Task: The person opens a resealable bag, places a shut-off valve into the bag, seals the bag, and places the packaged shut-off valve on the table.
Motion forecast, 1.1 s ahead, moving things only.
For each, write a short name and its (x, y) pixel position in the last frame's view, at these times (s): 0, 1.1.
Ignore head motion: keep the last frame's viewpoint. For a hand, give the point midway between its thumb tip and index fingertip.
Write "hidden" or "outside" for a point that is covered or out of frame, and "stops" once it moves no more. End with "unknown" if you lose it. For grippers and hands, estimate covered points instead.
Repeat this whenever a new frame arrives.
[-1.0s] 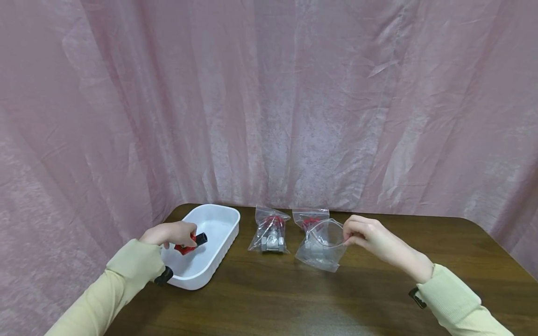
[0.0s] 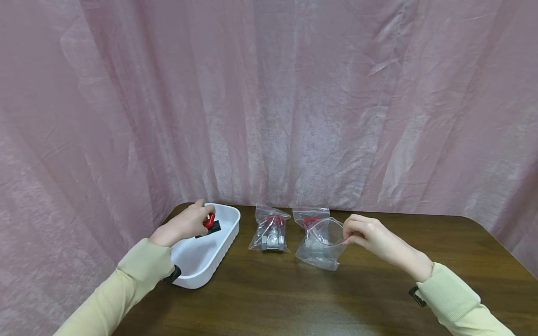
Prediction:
black shut-off valve with red handwheel: (208, 225) (254, 216)
left hand: (206, 223) (247, 215)

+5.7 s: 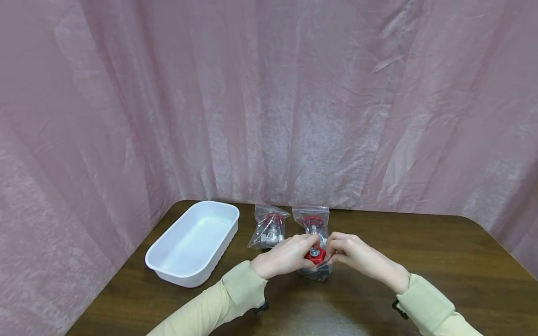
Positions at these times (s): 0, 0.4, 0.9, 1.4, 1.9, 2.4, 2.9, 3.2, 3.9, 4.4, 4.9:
clear resealable plastic bag: (315, 263) (316, 264) (315, 261) (315, 257) (317, 251) (318, 247) (320, 257) stops
left hand: (314, 258) (315, 257) (297, 253) (291, 244) (293, 235) (298, 228) (301, 228) (303, 228) (302, 227) (303, 231) (307, 233)
right hand: (325, 259) (325, 259) (327, 258) (329, 253) (333, 245) (336, 238) (340, 235) (340, 235) (343, 235) (340, 232) (320, 233)

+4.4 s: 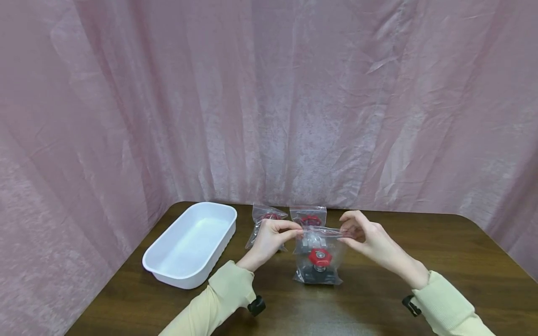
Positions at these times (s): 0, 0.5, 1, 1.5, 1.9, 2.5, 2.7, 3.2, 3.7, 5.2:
right hand: (337, 232) (317, 233) (313, 235) (313, 236) (312, 235) (311, 236) (311, 237) (317, 236) stops

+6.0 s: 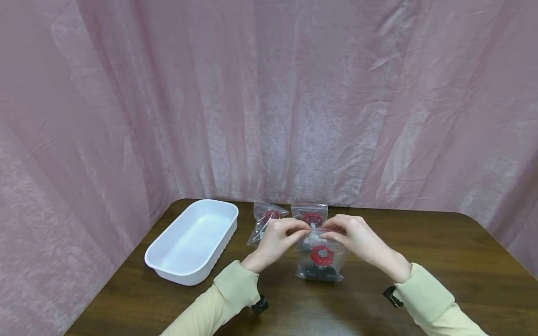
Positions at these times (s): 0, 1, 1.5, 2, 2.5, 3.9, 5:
left hand: (307, 230) (306, 231) (306, 231) (305, 231) (304, 232) (303, 228) (309, 243)
right hand: (319, 233) (324, 234) (329, 235) (329, 237) (333, 234) (339, 230) (335, 246)

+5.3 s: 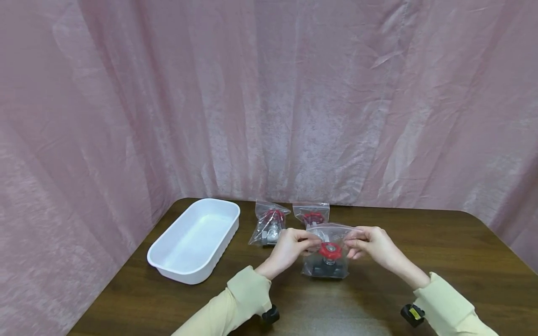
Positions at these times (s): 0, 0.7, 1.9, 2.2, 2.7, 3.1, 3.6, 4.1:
black shut-off valve with red handwheel: (330, 259) (363, 243) (367, 241) (365, 240) (364, 238) stops
clear resealable plastic bag: (328, 251) (361, 236) (367, 232) (365, 231) (363, 227) stops
left hand: (318, 241) (348, 229) (351, 224) (347, 222) (343, 217) (344, 217) (347, 219) (346, 221)
right hand: (341, 242) (374, 227) (379, 223) (378, 219) (372, 217) (368, 217) (368, 218) (373, 215)

